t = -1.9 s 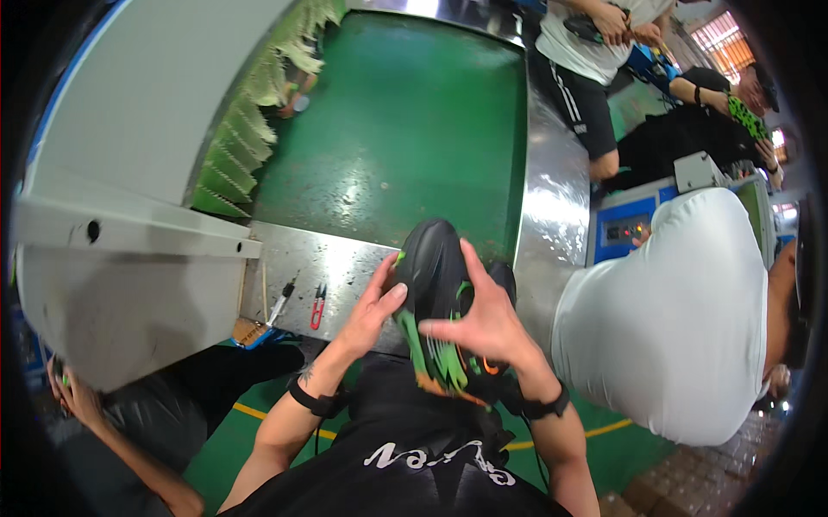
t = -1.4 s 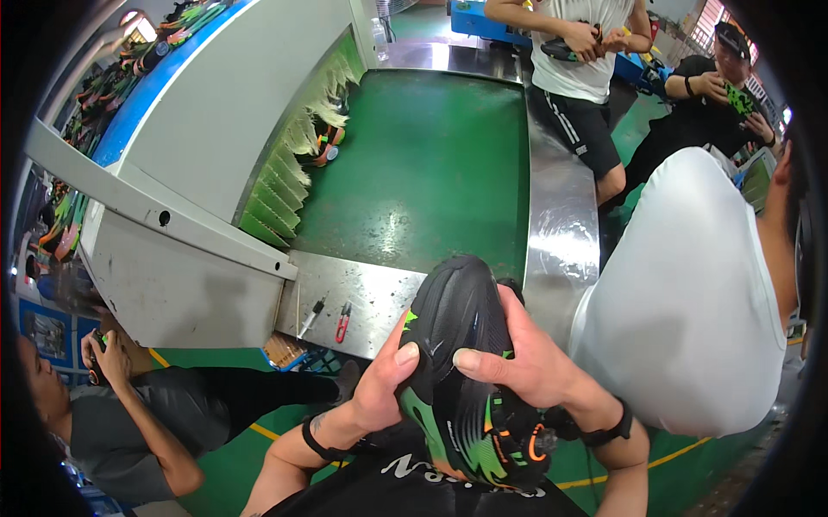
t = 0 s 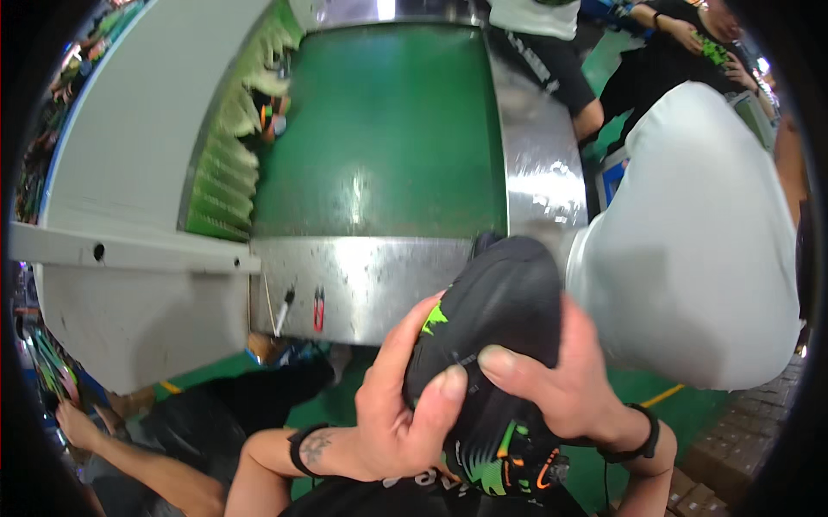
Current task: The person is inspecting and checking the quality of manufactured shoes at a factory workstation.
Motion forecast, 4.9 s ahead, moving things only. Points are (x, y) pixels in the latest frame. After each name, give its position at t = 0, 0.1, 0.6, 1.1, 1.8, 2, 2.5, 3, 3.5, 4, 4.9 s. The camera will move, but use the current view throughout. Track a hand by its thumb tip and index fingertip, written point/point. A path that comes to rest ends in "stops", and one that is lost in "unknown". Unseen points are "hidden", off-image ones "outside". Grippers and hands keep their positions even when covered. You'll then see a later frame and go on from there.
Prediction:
black and green sneaker with dial: (498, 362) (501, 360) (500, 364) (562, 378) (554, 412) (547, 406) (536, 405) (532, 404) (518, 401) (483, 421) (463, 438)
left hand: (456, 383)/(436, 296) (451, 371)/(436, 284) (444, 402)/(425, 304) (534, 356)/(515, 296) (510, 417)/(492, 347) (510, 398)/(484, 348) (504, 434)/(480, 344) (497, 429)/(470, 349) (447, 423)/(448, 341) (421, 464)/(443, 352) (436, 436)/(457, 394)
right hand: (487, 365)/(489, 287) (491, 360)/(490, 280) (494, 378)/(495, 287) (570, 346)/(558, 295) (556, 414)/(525, 339) (549, 396)/(524, 345) (542, 402)/(525, 331) (534, 413)/(526, 327) (512, 439)/(531, 322) (473, 455)/(524, 347) (438, 458)/(504, 347)

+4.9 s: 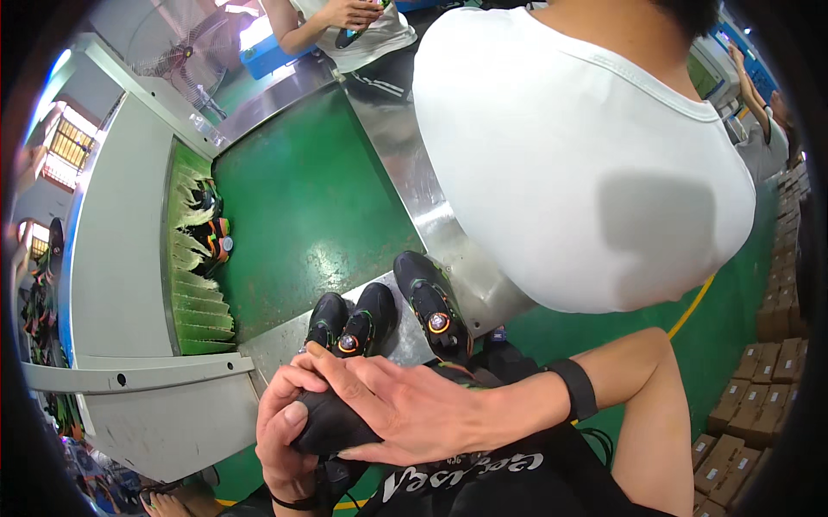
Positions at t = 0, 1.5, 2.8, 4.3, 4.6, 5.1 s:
black and green sneaker with dial: (339, 420) (322, 364) (343, 343) (317, 357) (410, 346) (426, 307)
black and green sneaker with dial: (431, 304) hidden hidden (414, 289) (486, 324) (515, 381)
left hand: (294, 414)/(320, 386) (302, 355)/(338, 336) (330, 380)/(327, 337) (341, 439)/(317, 403) (441, 405)/(394, 375) (446, 398)/(391, 359)
right hand: (354, 448)/(323, 339) (316, 304)/(324, 300) (331, 340)/(367, 342) (432, 346)/(453, 297) (503, 356)/(510, 316) (554, 421)/(555, 366)

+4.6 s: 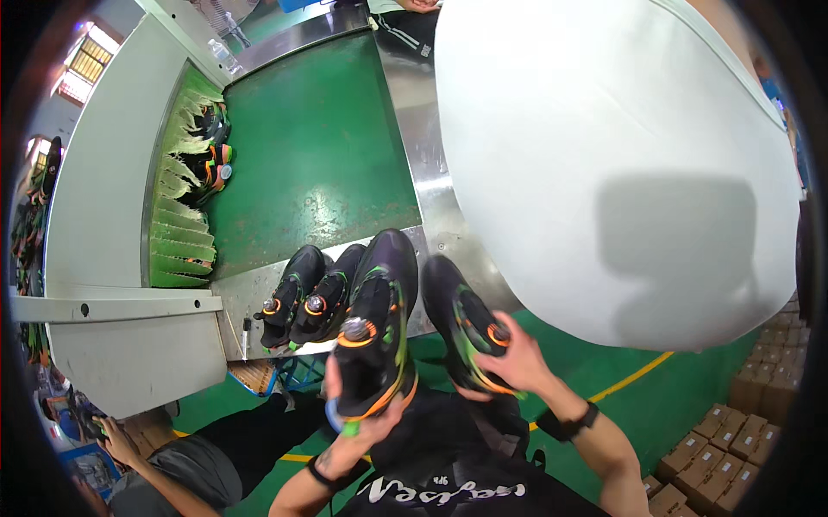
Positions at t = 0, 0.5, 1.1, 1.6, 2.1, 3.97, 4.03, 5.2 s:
black and green sneaker with dial: (375, 330) (402, 291) stops
black and green sneaker with dial: (466, 323) (478, 388) (358, 493) (374, 500) (366, 489) (359, 461) (358, 459) (352, 466)
left hand: (398, 396)/(354, 352) (405, 388)/(358, 332) (327, 476)/(367, 405) (351, 497)/(393, 430) (339, 487)/(378, 412) (367, 446)/(394, 383) (359, 445)/(388, 383) (357, 459)/(382, 373)
right hand: (477, 357)/(496, 314) (511, 447)/(529, 389) (359, 432)/(320, 403) (385, 469)/(344, 434) (378, 454)/(342, 422) (398, 430)/(359, 391) (399, 420)/(363, 380) (400, 438)/(341, 387)

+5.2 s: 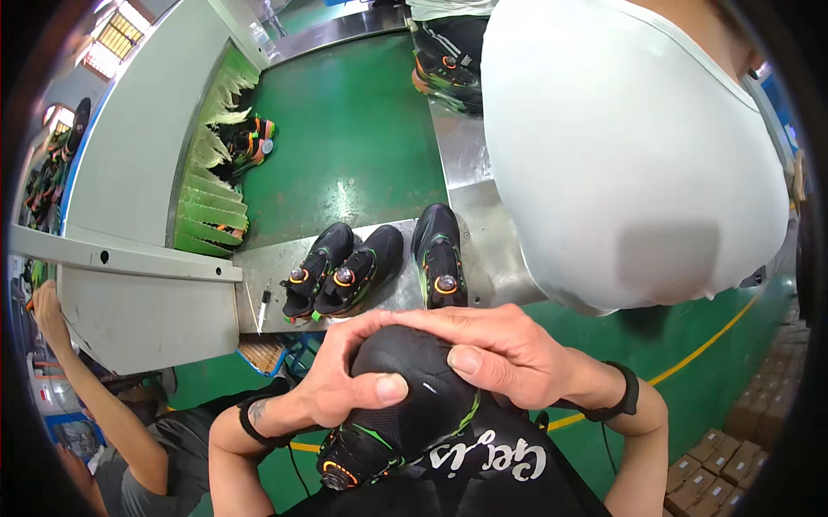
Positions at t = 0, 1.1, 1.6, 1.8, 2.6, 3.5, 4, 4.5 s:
black and green sneaker with dial: (440, 258) (440, 258) (440, 258) (440, 258) (440, 258) (396, 375) (422, 345) (439, 281)
black and green sneaker with dial: (395, 403) (447, 401) (457, 412) (458, 421) (420, 303) (516, 377) (492, 326) (486, 272)
left hand: (404, 391)/(422, 323) (489, 421)/(454, 366) (492, 430)/(442, 359) (490, 430)/(441, 365) (367, 212)/(409, 224) (393, 418)/(389, 369) (426, 425)/(426, 388) (420, 356)/(422, 338)
right hand: (454, 361)/(399, 313) (505, 388)/(476, 349) (487, 406)/(467, 370) (482, 407)/(469, 375) (457, 419)/(459, 390) (526, 410)/(537, 385) (495, 387)/(520, 369) (467, 339)/(487, 313)

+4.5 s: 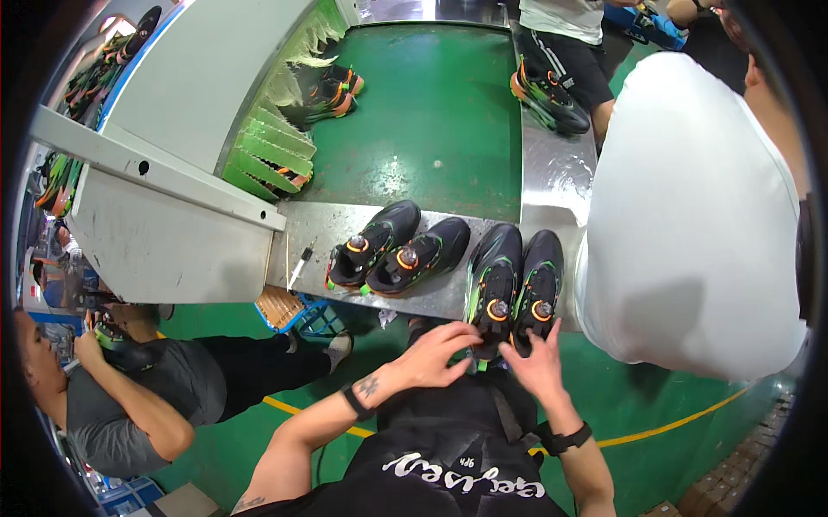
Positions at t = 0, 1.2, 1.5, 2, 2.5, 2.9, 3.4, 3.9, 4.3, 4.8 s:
black and green sneaker with dial: (493, 287) (546, 425) (624, 448) (766, 392) hidden hidden hidden hidden hidden hidden
black and green sneaker with dial: (538, 291) (547, 447) (629, 467) (769, 411) hidden hidden hidden hidden hidden hidden
pair of black and green sneakers: (396, 251) (532, 421) (632, 460) (768, 320) hidden hidden hidden hidden hidden hidden
left hand: (459, 356)/(468, 339) (448, 439)/(462, 426) (561, 478)/(577, 464) (730, 362)/(731, 359) unknown
right hand: (506, 350)/(529, 330) (537, 487)/(537, 478) (595, 499)/(599, 493) (749, 443)/(756, 433) unknown

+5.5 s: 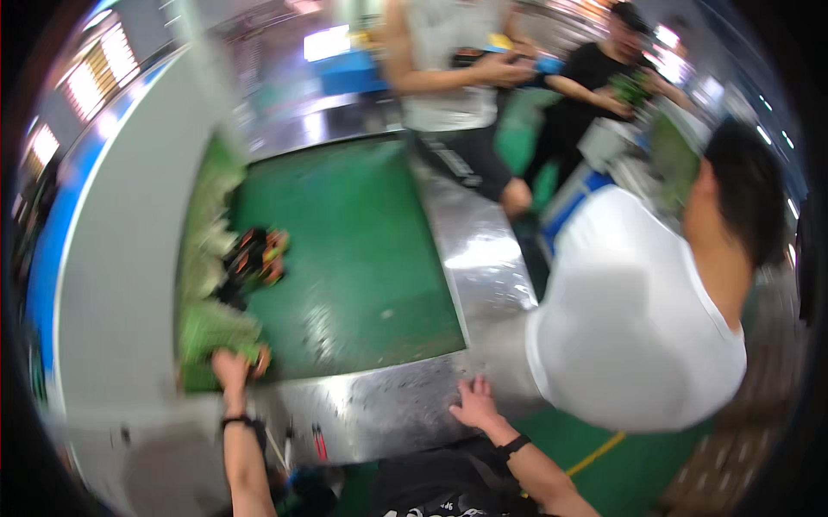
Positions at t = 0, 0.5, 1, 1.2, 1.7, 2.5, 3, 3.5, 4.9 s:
black and green sneaker with dial: hidden hidden (359, 375) (400, 387) (411, 411) (426, 418) (445, 425) stops
black and green sneaker with dial: (252, 359) (256, 355) (396, 386) (448, 384) (461, 385) (418, 419) (443, 514) (469, 512) (506, 506)
left hand: (245, 351)/(237, 355) (239, 341)/(229, 337) (365, 406)/(354, 392) (437, 429)/(420, 427) (453, 466)/(443, 458) (401, 396)/(372, 369) (447, 500)/(442, 443) outside/(477, 458) (519, 491)/(502, 439)
right hand: (454, 406)/(467, 377) (443, 412)/(452, 377) (452, 404)/(452, 375) (458, 429)/(460, 386) (486, 408)/(481, 375) (470, 452)/(456, 406) (473, 457)/(430, 444) (496, 493)/(470, 465) (526, 473)/(482, 457)

